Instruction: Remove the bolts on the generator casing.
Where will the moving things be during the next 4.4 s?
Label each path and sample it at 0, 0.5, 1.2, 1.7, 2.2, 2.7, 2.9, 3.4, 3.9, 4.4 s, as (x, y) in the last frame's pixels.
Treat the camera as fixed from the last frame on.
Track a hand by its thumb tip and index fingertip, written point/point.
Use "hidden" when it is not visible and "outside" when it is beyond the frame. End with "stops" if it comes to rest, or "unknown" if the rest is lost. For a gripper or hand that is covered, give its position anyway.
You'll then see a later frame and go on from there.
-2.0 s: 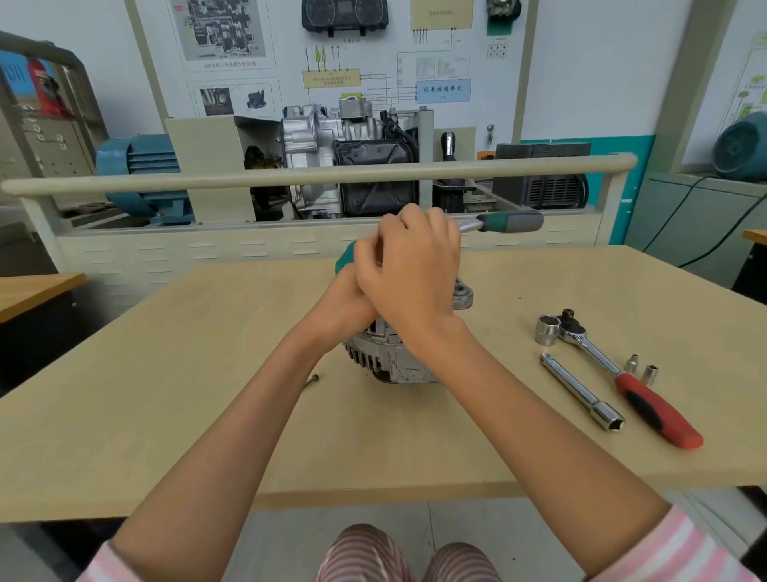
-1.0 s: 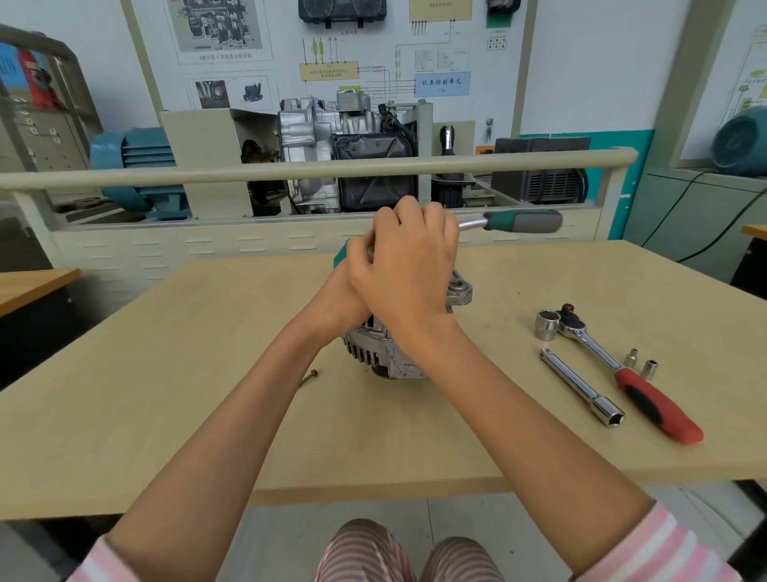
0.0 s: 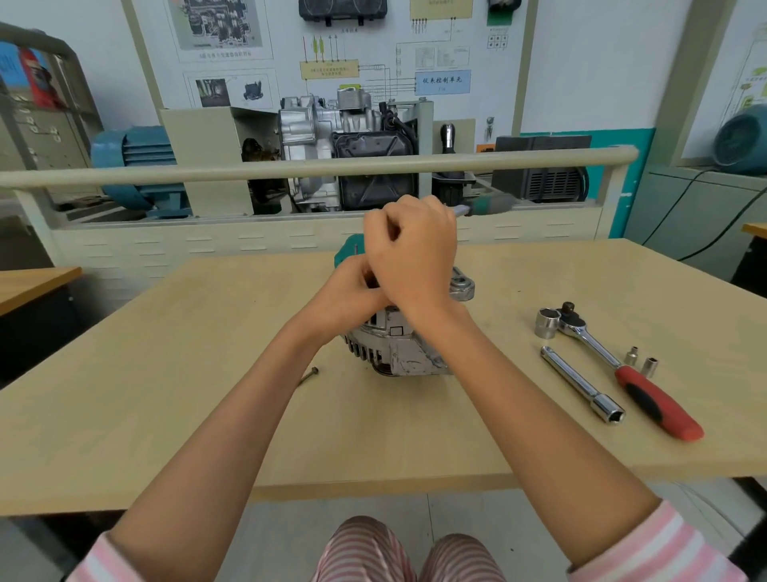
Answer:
green-handled ratchet wrench: (460, 210) (431, 206) (402, 220) (465, 211) (402, 203) (441, 206) (394, 209) (462, 209) (410, 205) (403, 205)
left hand: (401, 289)/(406, 286) (407, 289)/(413, 283) (414, 280)/(417, 281) (399, 286)/(410, 277) (410, 283)/(413, 282) (404, 286)/(410, 284) (412, 278)/(416, 281) (397, 279)/(408, 262) (403, 287)/(410, 285) (407, 282)/(400, 283)
right hand: (378, 210)/(385, 244) (389, 208)/(398, 246) (394, 183)/(406, 226) (382, 214)/(384, 249) (390, 207)/(397, 244) (383, 209)/(391, 245) (400, 189)/(409, 231) (379, 215)/(377, 246) (388, 198)/(392, 243) (384, 202)/(401, 236)

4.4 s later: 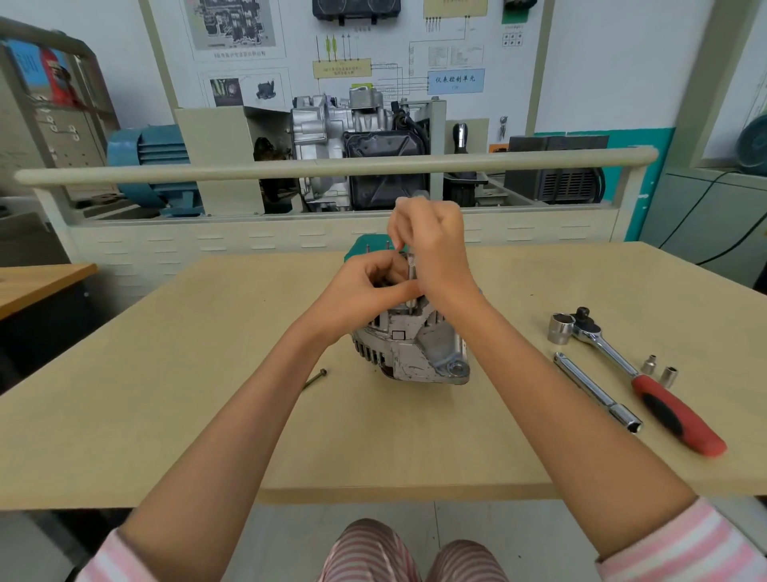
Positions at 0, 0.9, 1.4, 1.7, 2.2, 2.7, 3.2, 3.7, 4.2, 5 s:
green-handled ratchet wrench: (416, 208) (428, 206) (489, 220) (442, 206) (483, 215) (417, 215) (443, 204) (486, 218) (420, 209) (422, 202)
left hand: (418, 285)/(411, 286) (414, 290)/(416, 283) (411, 277)/(420, 249) (418, 291)/(427, 282) (409, 281)/(422, 254) (421, 286)/(417, 284) (419, 285)/(426, 282) (410, 279)/(422, 256) (416, 286)/(421, 286) (418, 289)/(422, 286)
right hand: (396, 204)/(413, 239) (391, 206)/(405, 242) (384, 231)/(395, 242) (391, 207)/(410, 243) (388, 227)/(393, 245) (404, 193)/(409, 238) (393, 211)/(409, 249) (386, 230)/(396, 244) (399, 213)/(405, 243) (391, 212)/(395, 251)

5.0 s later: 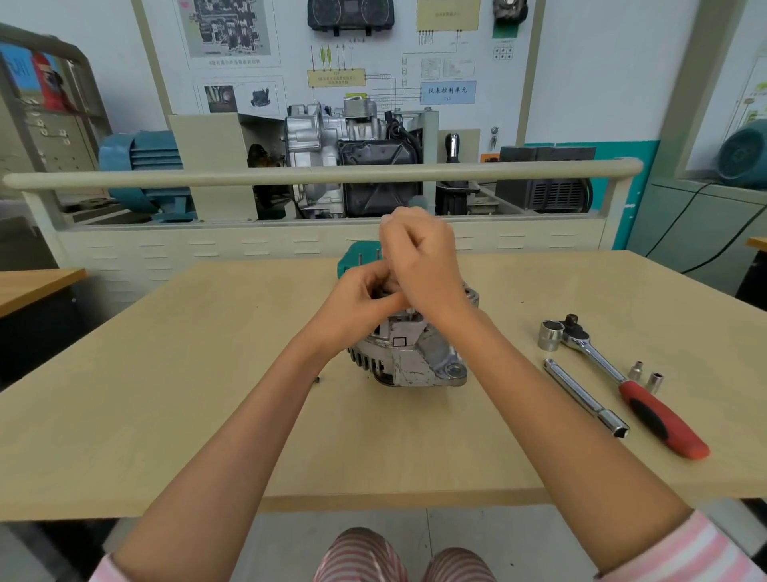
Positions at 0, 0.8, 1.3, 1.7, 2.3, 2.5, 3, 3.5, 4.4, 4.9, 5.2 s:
green-handled ratchet wrench: (415, 211) (413, 229) (475, 225) (408, 213) (404, 222) (433, 214) (472, 232) (469, 220) (452, 259) stops
long dark bolt: hidden hidden hidden hidden hidden hidden hidden hidden (370, 244) (282, 364) (285, 374)
left hand: (410, 296)/(415, 294) (417, 289)/(421, 291) (401, 298)/(413, 288) (411, 296)/(413, 299) (414, 290)/(417, 297) (403, 295)/(409, 290) (417, 306)/(426, 286) (420, 307)/(425, 288) (374, 232)/(377, 214) (291, 359)/(294, 356) (291, 363)/(295, 360)
right hand: (384, 221)/(389, 259) (401, 215)/(406, 255) (385, 230)/(387, 254) (389, 218)/(396, 254) (395, 211)/(399, 255) (373, 230)/(378, 261) (421, 235)/(402, 178) (419, 231)/(394, 195) (437, 248)/(430, 223) (436, 246)/(425, 234) (437, 247)/(424, 235)

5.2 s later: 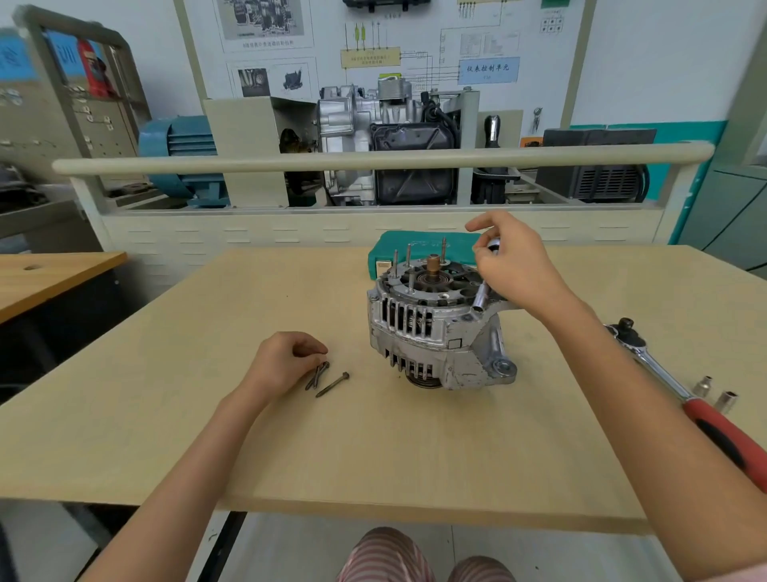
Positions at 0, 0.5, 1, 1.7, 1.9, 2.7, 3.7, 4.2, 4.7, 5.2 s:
green-handled ratchet wrench: (495, 253) (495, 252) (496, 253) (501, 255) (514, 229) (506, 243) (476, 226) (529, 244) (484, 225) (434, 220)
left hand: (321, 357)/(325, 354) (344, 377)/(322, 351) (341, 372)/(344, 361) (346, 315)/(356, 295) (369, 301)/(391, 267) (416, 307)/(421, 294) (448, 303)/(462, 293) (444, 305)/(462, 301) (451, 300)/(468, 296) (415, 302)/(431, 296)
right hand: (480, 241)/(467, 228) (481, 240)/(469, 227) (481, 240)/(470, 224) (473, 234)/(461, 208) (493, 213)/(489, 180) (453, 235)/(443, 196) (432, 238)/(409, 213) (421, 249)/(431, 249) (420, 223)/(415, 243) (396, 235)/(388, 255)

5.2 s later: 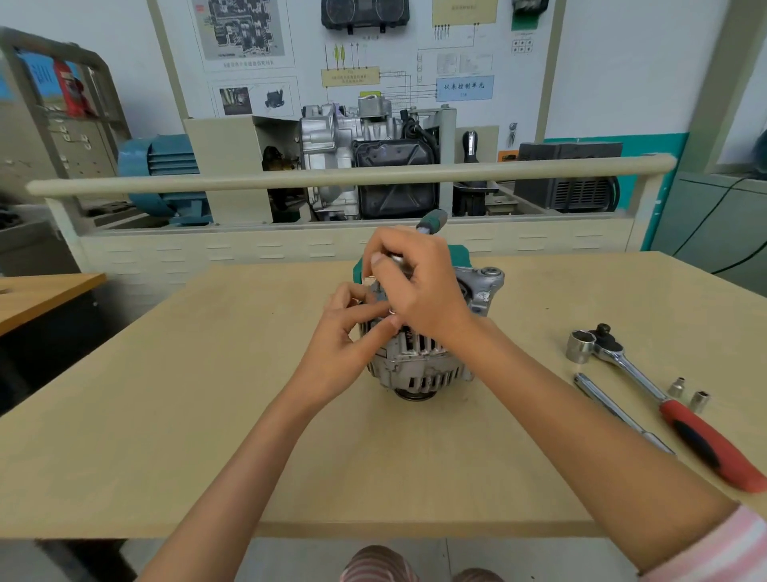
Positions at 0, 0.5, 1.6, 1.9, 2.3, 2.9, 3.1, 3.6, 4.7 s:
green-handled ratchet wrench: (413, 238) (456, 234) (401, 241) (454, 229) (450, 246) (519, 275) (499, 255) (474, 239) (477, 236)
left hand: (399, 317)/(414, 311) (411, 325)/(412, 337) (417, 317)/(427, 301) (406, 325)/(403, 338) (399, 308)/(415, 308) (422, 321)/(422, 326) (416, 319)/(413, 331) (424, 318)/(430, 324) (420, 318)/(414, 331)
right hand: (377, 253)/(370, 272) (386, 255)/(397, 271) (401, 232)/(377, 264) (369, 247)/(381, 254) (375, 256)/(395, 271) (408, 248)/(427, 274) (385, 252)/(409, 273) (385, 251)/(409, 277) (375, 252)/(406, 279)

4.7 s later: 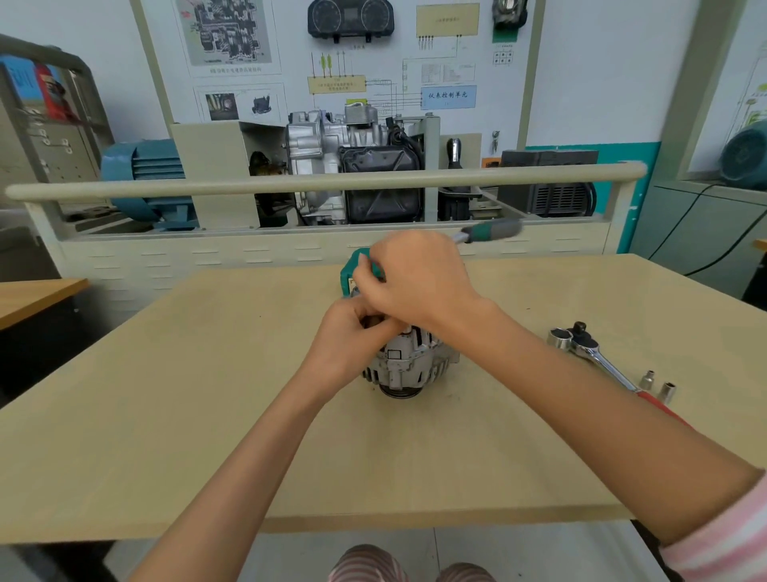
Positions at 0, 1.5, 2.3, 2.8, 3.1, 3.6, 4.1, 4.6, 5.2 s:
green-handled ratchet wrench: (457, 238) (423, 240) (427, 242) (442, 250) (448, 238) (462, 244) (440, 240) (474, 244) (494, 258)
left hand: (404, 317)/(398, 329) (404, 314)/(408, 326) (398, 312)/(401, 326) (396, 308)/(395, 327) (400, 314)/(400, 322) (396, 315)/(410, 320) (416, 303)/(409, 326) (413, 312)/(403, 331) (406, 315)/(401, 339)
right hand: (360, 253)/(390, 278) (369, 252)/(393, 278) (363, 247)/(386, 277) (370, 250)/(391, 276) (363, 248)/(385, 275) (370, 249)/(390, 275) (377, 248)/(397, 276) (376, 246)/(396, 268) (396, 249)/(402, 272)

